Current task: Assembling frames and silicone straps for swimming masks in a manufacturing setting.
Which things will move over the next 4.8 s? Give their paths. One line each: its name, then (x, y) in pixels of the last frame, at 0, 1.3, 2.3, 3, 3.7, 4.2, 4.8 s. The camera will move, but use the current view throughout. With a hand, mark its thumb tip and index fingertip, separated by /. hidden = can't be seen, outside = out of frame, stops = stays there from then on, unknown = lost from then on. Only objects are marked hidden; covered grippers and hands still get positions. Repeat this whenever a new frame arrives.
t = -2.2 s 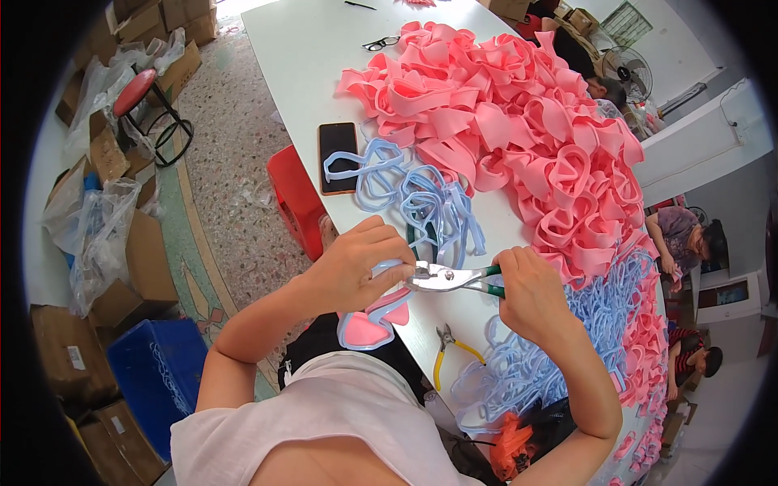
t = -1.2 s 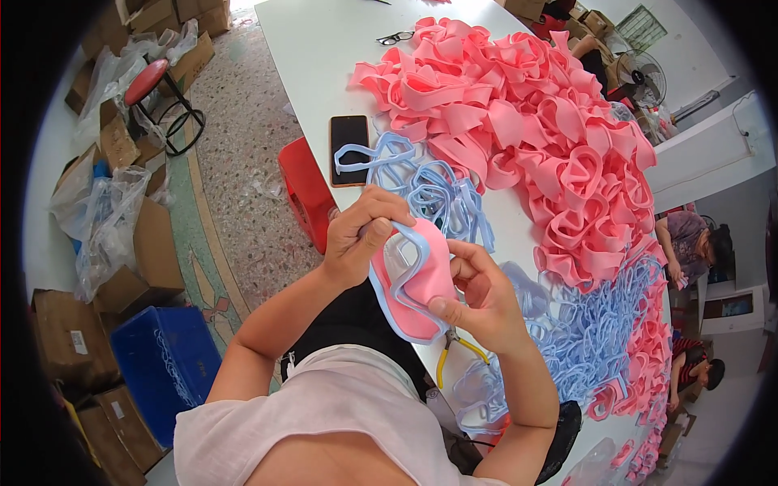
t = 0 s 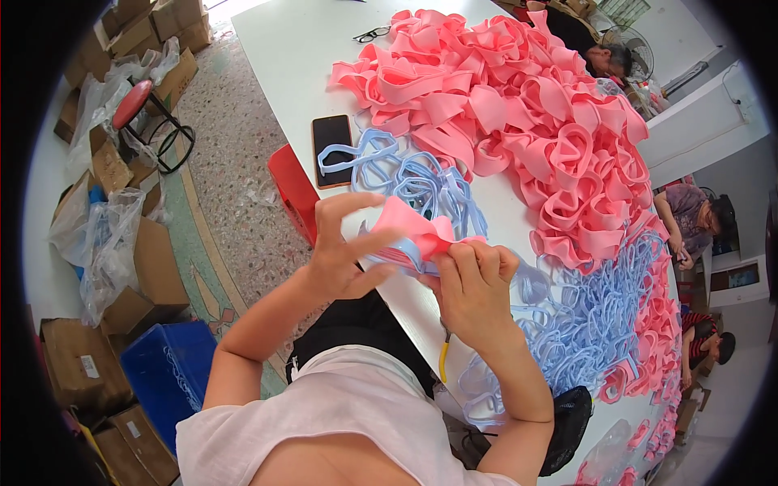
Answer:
green-handled pliers: hidden (471, 307) (471, 307) (455, 289) (485, 243) (480, 246) (480, 231)
assembled pink and blue swimming mask: (411, 243) (445, 245) (446, 241) (420, 218) (391, 209) (390, 208) (401, 218)
left hand: (396, 256)/(397, 226) (425, 262)/(428, 252) (433, 257)/(435, 240) (406, 224)/(402, 209) (382, 226)/(382, 213) (382, 233)/(387, 219) (389, 223)/(384, 211)
right hand: (426, 277)/(441, 256) (466, 274)/(474, 247) (472, 267)/(482, 249) (481, 315)/(480, 291) (527, 279)/(516, 236) (519, 249)/(521, 242) (520, 250)/(518, 234)

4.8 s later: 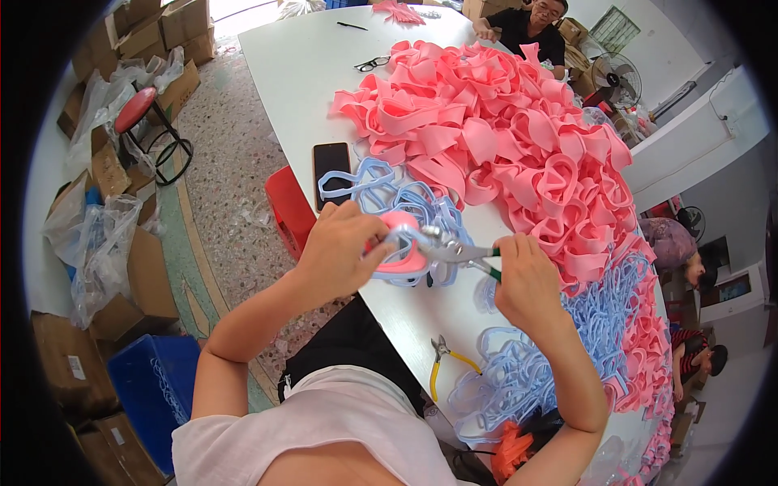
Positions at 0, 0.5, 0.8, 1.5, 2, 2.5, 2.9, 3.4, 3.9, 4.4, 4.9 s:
green-handled pliers: (468, 255) (457, 259) (454, 257) (484, 289) (463, 277) (468, 275) (443, 319) stops
assembled pink and blue swimming mask: (395, 243) (392, 217) (387, 219) (410, 251) (416, 254) (417, 262) (399, 248) (409, 314) (437, 269) (412, 278) (429, 237)
left hand: (384, 247)/(380, 236) (381, 221)/(369, 215) (379, 223)/(368, 214) (373, 268)/(366, 246) (396, 267)/(398, 249) (404, 276)/(409, 259) (368, 221)/(368, 216) (414, 285)/(420, 279) (411, 238)/(419, 209) (422, 249)/(434, 227) (424, 268)/(426, 245)
right hand: (506, 273)/(504, 258) (476, 296)/(478, 264) (479, 288)/(481, 269) (491, 310)/(487, 289) (506, 281)/(509, 260) (506, 267)/(509, 262) (467, 333)/(474, 319) (431, 288)/(427, 283) (474, 282)/(451, 263) (470, 267)/(462, 249) (464, 266)/(472, 249)

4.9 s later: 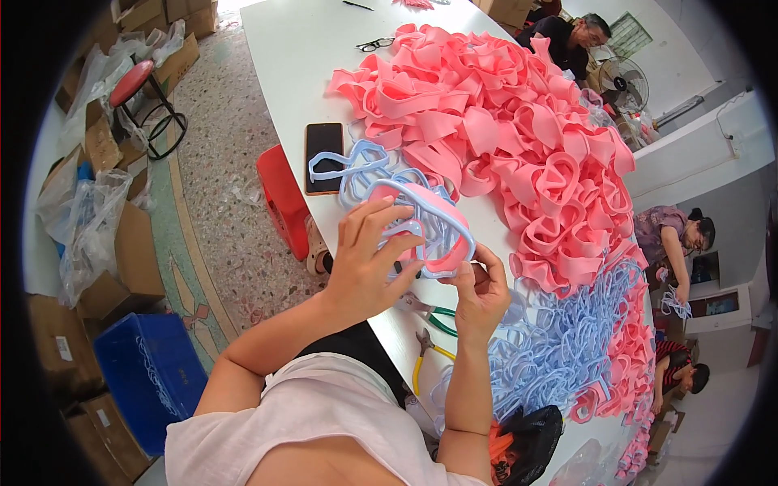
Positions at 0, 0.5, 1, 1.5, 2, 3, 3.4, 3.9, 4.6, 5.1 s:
assembled pink and blue swimming mask: (422, 228) (408, 218) (422, 218) (446, 239) (466, 261) hidden hidden hidden hidden hidden
light blue mask frame: hidden hidden hidden hidden hidden hidden hidden (449, 221) (421, 222) (416, 299)
pink silicone mask skirt: hidden hidden hidden hidden hidden hidden hidden hidden (577, 236) (425, 300)
left hand: (415, 261)/(418, 238) (403, 253)/(404, 246) (412, 287)/(435, 275) (424, 220)/(415, 200) (430, 215)/(410, 227) (380, 199)/(378, 173) (388, 221)/(389, 197) (401, 199)/(411, 191) (378, 200)/(395, 195) (406, 268)/(426, 262)
right hand: (457, 261)/(466, 244) (439, 267)/(461, 244) (461, 262)/(476, 243) (501, 250)/(494, 240) (497, 260)/(514, 270) (632, 350)/(642, 349) (482, 257)/(489, 245) (466, 249)/(476, 245) (587, 242)/(587, 242) (413, 248)/(407, 249)

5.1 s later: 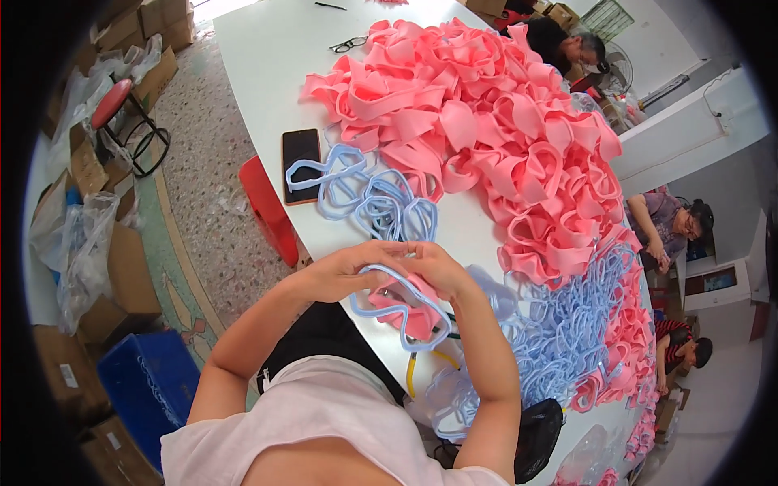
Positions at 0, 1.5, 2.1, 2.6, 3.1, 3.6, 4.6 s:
light blue mask frame: (399, 306) (403, 306) (409, 310) (401, 294) (416, 310) (419, 314) (423, 308)
pink silicone mask skirt: (408, 306) (402, 299) (412, 305) (398, 300) (413, 318) (417, 321) (420, 326)
left hand: (385, 276)/(405, 268) (372, 283)/(377, 269) (377, 287)/(392, 271) (365, 274)/(381, 262) (380, 281)/(393, 269) (383, 286)/(403, 272) (383, 293)/(408, 279)
right hand: (393, 254)/(387, 255) (437, 317)/(453, 299) (433, 328)/(449, 312) (432, 328)/(442, 313) (440, 345)/(437, 326) (434, 361)/(431, 305) (465, 311)/(465, 295)

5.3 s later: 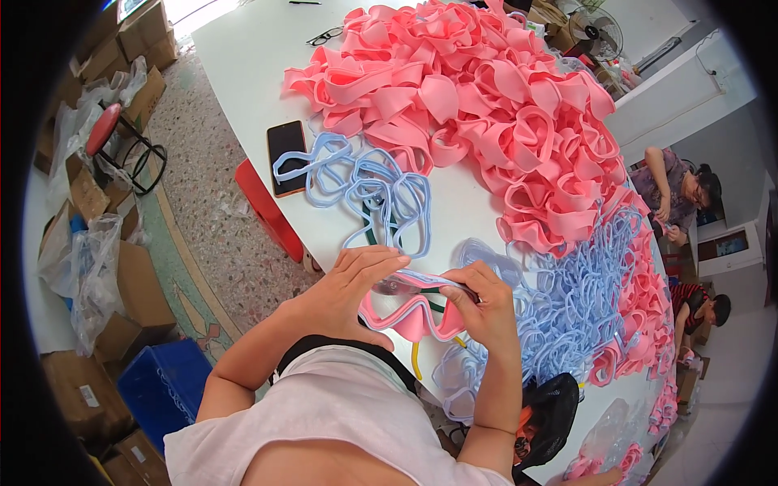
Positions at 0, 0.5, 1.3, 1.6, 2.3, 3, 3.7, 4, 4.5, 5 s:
light blue mask frame: (413, 292) (401, 296) (406, 286) (405, 280) (383, 256) (394, 259) (395, 281) (393, 280) (399, 275) (395, 273)
pink silicone mask skirt: (413, 311) (407, 314) (406, 303) (403, 294) (382, 271) (395, 273) (393, 281) (392, 278) (396, 273) (393, 270)
clear mask lens: hidden hidden hidden hidden (484, 263) (495, 324) (440, 345) (441, 327) (450, 332) (464, 314)
left hand: (391, 333)/(405, 262) (397, 326)/(402, 274) (386, 312)/(395, 264) (384, 303)/(383, 250) (371, 283)/(357, 222) (387, 292)/(368, 232) (388, 321)/(375, 286) (385, 324)/(375, 295) (385, 312)/(372, 283) (381, 306)/(375, 287)
right hand: (444, 289)/(445, 275) (423, 286)/(432, 273) (447, 283)/(445, 268) (472, 279)/(469, 259) (505, 268)/(507, 248) (488, 302)/(487, 291) (438, 344)/(440, 335) (436, 341)/(437, 333) (439, 337)/(442, 328) (452, 328)/(450, 323)

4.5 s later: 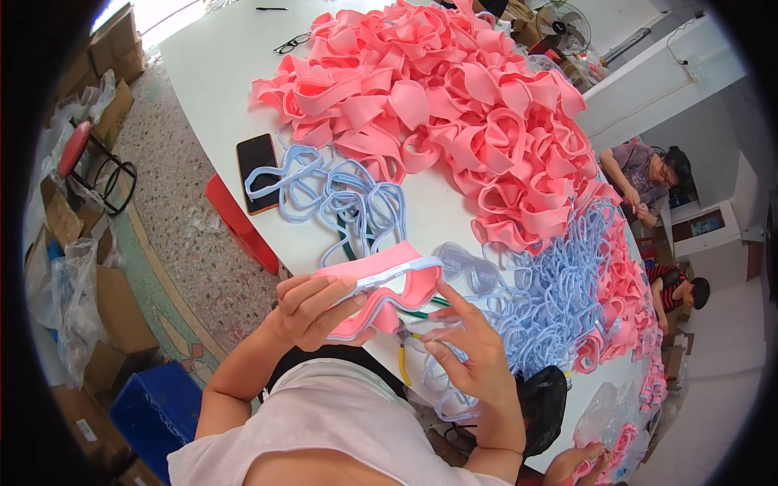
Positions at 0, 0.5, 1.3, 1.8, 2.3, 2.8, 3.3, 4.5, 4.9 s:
light blue mask frame: (383, 289) (379, 286) (379, 289) (378, 281) (381, 281) (391, 285) (377, 272) (397, 289) (387, 297)
pink silicone mask skirt: (381, 287) (376, 284) (375, 284) (375, 281) (378, 280) (381, 281) (377, 283) (401, 309) (397, 320)
clear mask lens: (438, 340) (451, 321) (435, 319) (462, 324) (456, 332) (434, 325) (471, 317) (386, 315) (381, 313)
left hand: (372, 326)/(358, 299) (367, 320)/(361, 303) (377, 329)/(367, 310) (372, 317)/(362, 297) (375, 316)/(368, 303) (378, 320)/(376, 310) (377, 310)/(361, 291) (393, 334)/(371, 308) (390, 338)/(375, 313)
right hand: (428, 346)/(430, 336) (440, 337)/(438, 332) (423, 323)/(429, 320) (460, 323)/(453, 323) (470, 311)/(457, 316) (436, 317)/(431, 321) (474, 315)/(473, 309) (422, 321)/(405, 293) (418, 319)/(416, 288)

